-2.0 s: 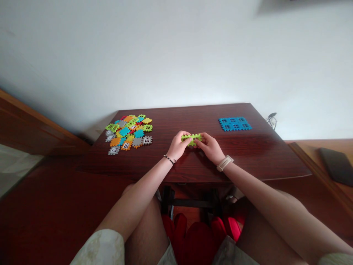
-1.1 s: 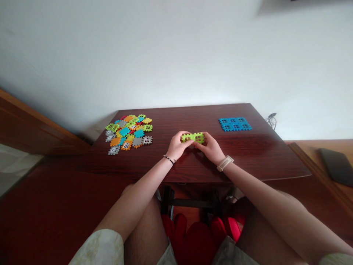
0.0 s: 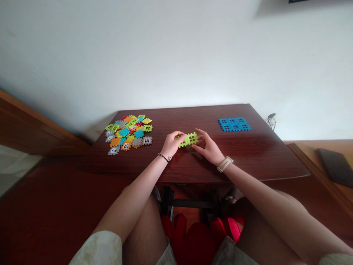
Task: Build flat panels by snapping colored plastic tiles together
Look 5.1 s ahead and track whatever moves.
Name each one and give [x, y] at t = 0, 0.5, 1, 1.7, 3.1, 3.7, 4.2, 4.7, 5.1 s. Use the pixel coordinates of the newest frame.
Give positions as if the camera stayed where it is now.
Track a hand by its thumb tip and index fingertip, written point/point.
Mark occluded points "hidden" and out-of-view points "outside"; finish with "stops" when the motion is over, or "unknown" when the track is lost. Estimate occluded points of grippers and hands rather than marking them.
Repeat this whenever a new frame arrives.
green plastic window tile: [184, 141] [179, 145] [177, 147] [175, 146] [175, 146] [175, 146] [175, 146] [175, 146] [179, 145]
green plastic window tile: [192, 138] [189, 145] [187, 146] [186, 145] [186, 145] [186, 145] [186, 145] [186, 145] [190, 142]
green plastic window tile: [147, 128] [147, 128] [147, 128] [147, 128] [147, 128] [149, 129] [150, 122] [174, 133] [195, 140]
left hand: [187, 135]/[186, 137] [183, 140]/[182, 142] [178, 152]/[181, 139] [176, 151]/[178, 140] [178, 149]/[178, 141] [178, 145]/[179, 132] unknown
right hand: [192, 146]/[194, 130] [192, 150]/[190, 140] [191, 150]/[187, 142] [191, 150]/[187, 141] [152, 133]/[148, 122] [148, 133]/[144, 122] [149, 128]/[147, 116] [168, 140]/[173, 126] [192, 139]/[195, 133]

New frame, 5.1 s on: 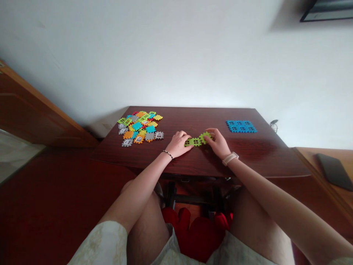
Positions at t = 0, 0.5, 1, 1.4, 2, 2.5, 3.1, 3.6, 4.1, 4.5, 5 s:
right hand: [203, 137]/[206, 131] [204, 137]/[206, 135] [207, 137]/[207, 136] [206, 139]/[206, 139] [206, 142]/[203, 138] [204, 146]/[200, 141] [203, 146]/[200, 136] [202, 145]/[200, 137] [202, 144]/[197, 135] stops

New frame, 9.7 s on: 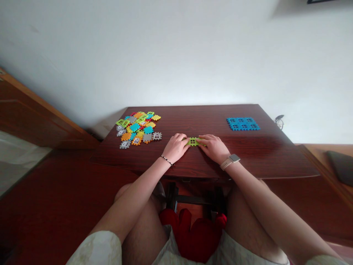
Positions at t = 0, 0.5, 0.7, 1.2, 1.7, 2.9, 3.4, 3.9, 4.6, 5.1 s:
green plastic window tile: [125, 124] [125, 124] [125, 124] [125, 124] [125, 124] [126, 123] [126, 122] [130, 123] [131, 120] [156, 123]
left hand: [190, 145]/[191, 143] [189, 144]/[189, 144] [189, 143]/[189, 144] [189, 144]/[189, 146] [189, 145]/[190, 144] [134, 126]/[133, 125] [136, 125]/[132, 124] [137, 125]/[137, 126] [135, 122]/[135, 118] [159, 126]/[154, 118]

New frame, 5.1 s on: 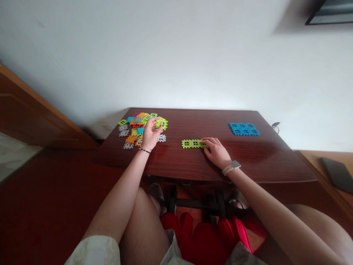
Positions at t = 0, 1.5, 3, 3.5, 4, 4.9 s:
green plastic window tile: [162, 124] [186, 139] [184, 138] [178, 136] [178, 138] [184, 134]
left hand: [164, 128]/[159, 120] [188, 139]/[184, 139] [181, 136]/[179, 132] [179, 131]/[177, 134] [178, 129]/[179, 134] [187, 135]/[183, 135]

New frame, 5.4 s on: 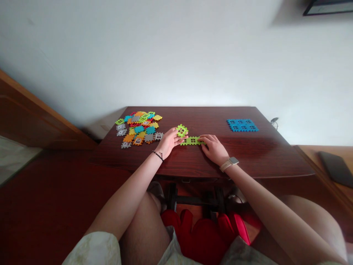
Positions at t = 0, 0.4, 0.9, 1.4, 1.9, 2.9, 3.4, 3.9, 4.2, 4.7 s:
green plastic window tile: [181, 131] [182, 130] [191, 134] [185, 140] [184, 147] stops
left hand: [180, 130]/[182, 130] [180, 127]/[181, 128] [193, 142]/[190, 125] [187, 148]/[189, 133] [185, 152]/[189, 147] [184, 154]/[190, 144] [186, 154]/[188, 139] [185, 153]/[186, 142] [184, 153]/[184, 145] [185, 152]/[185, 147]

